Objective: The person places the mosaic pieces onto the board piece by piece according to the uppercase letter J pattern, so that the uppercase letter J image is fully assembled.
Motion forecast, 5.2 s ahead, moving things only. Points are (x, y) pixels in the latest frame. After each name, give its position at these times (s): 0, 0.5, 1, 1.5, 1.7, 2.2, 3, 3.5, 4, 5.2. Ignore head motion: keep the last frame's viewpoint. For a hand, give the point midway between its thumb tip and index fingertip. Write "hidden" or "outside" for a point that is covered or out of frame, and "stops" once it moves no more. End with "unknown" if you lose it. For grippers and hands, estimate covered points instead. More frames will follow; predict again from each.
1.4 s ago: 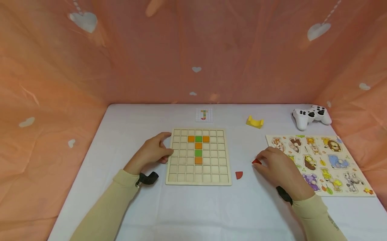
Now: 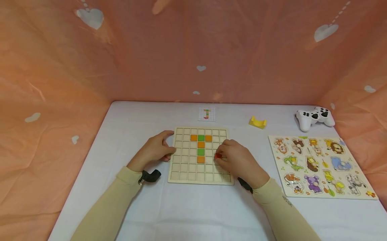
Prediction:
red quarter-circle mosaic piece: (217, 156) (205, 161) (202, 164) (201, 165) stops
red quarter-circle mosaic piece: (242, 174) (242, 174) (242, 174) (242, 174) (242, 174) (242, 174) (242, 174) (242, 174) (241, 172) (224, 163)
right hand: (215, 160) (201, 165) (198, 168) (199, 169) (199, 169) (199, 168) (207, 162) (237, 169) (236, 173) (223, 165)

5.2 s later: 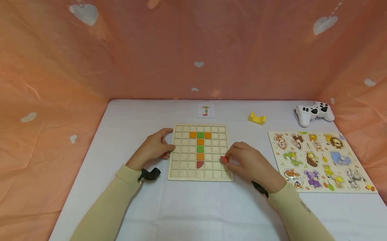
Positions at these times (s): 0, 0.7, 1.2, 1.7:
red quarter-circle mosaic piece: (224, 160) (194, 161) stops
right hand: (223, 162) (193, 164) stops

